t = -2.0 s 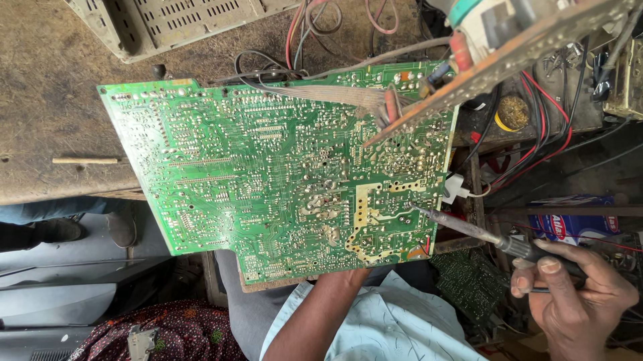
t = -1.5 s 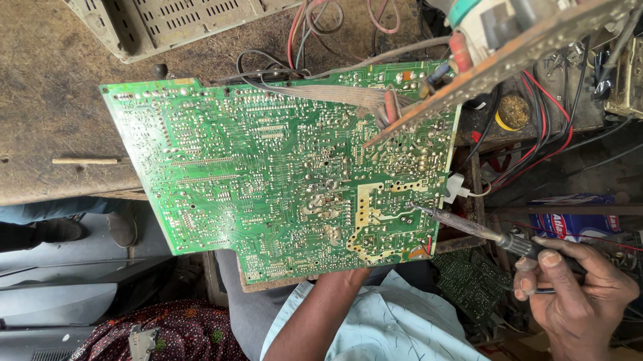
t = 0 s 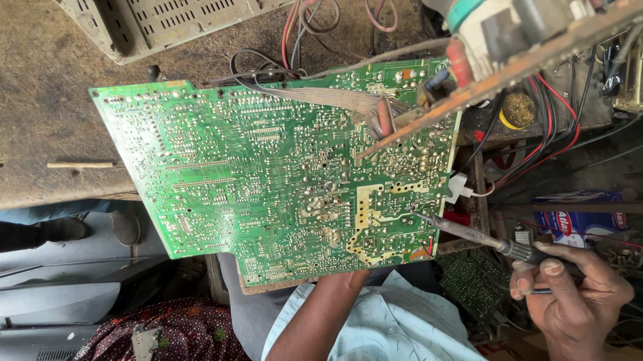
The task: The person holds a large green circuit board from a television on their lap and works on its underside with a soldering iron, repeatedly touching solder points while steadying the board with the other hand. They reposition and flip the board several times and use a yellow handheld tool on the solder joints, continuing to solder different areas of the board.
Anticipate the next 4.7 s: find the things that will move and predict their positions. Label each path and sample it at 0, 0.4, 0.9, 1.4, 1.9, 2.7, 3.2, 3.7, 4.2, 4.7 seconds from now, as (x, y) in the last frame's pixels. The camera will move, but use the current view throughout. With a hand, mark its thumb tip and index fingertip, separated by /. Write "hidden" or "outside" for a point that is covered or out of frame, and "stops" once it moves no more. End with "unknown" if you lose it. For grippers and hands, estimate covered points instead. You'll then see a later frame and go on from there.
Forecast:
large green circuit board: hidden hidden hidden hidden hidden (285, 166) (294, 163) (285, 113) (280, 132) (293, 108)
soldering iron with black handle: (501, 246) (500, 244) (498, 243) (508, 246) (522, 239) (509, 196) (508, 190) (499, 154) (508, 151) (519, 134)
right hand: (550, 261)/(537, 253) (547, 259)/(533, 252) (541, 260)/(531, 250) (553, 263)/(543, 257) (576, 267)/(566, 261) (460, 244)/(482, 245) (436, 223)/(467, 227) (425, 191)/(458, 189) (433, 182)/(471, 178) (443, 161)/(475, 165)

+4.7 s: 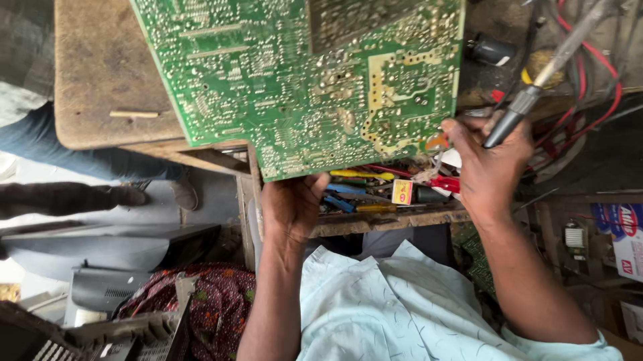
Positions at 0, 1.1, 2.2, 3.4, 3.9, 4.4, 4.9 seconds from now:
soldering iron with black handle: (532, 92) (554, 155) (502, 137) (494, 134) (560, 122) (525, 134) (510, 137)
yellow-handled brush: (364, 174) (361, 186) (352, 186) (414, 93) (421, 96) (344, 169) (324, 183)
left hand: (281, 156)/(303, 147) (366, 206)/(380, 177) (349, 212)/(342, 183) (408, 150)/(407, 94) (424, 155)/(419, 105) (353, 197)/(336, 163) (330, 204)/(311, 179)
right hand: (451, 124)/(485, 128) (579, 176)/(600, 158) (532, 151)/(536, 140) (522, 147)/(526, 138) (577, 148)/(578, 149) (551, 149)/(554, 149) (535, 154)/(542, 148)

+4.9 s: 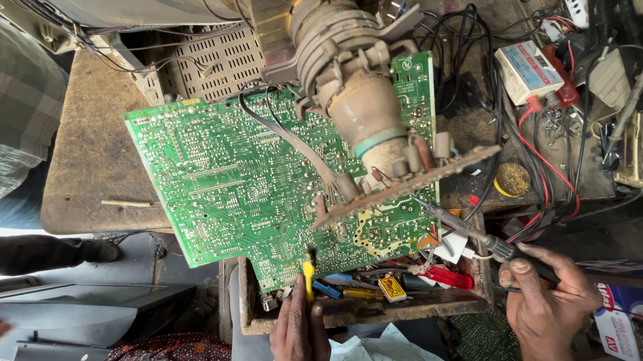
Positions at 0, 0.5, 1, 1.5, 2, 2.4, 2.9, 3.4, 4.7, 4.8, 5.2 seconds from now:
soldering iron with black handle: (489, 242) (505, 243) (521, 244) (490, 248) (485, 246) (477, 251) (474, 247) (546, 248) (498, 244) (500, 245) (503, 247)
yellow-handled brush: (308, 281) (238, 348) (201, 329) (286, 295) (292, 288) (294, 281) (386, 221) (427, 215) (278, 280) (279, 279) (285, 286)
left hand: (314, 302)/(295, 276) (240, 317)/(236, 333) (218, 323)/(196, 316) (293, 310)/(272, 288) (300, 304)/(281, 282) (299, 301)/(281, 278) (378, 267)/(370, 231) (407, 264)/(405, 212) (289, 300)/(266, 276) (292, 299)/(267, 276) (312, 299)/(268, 275)

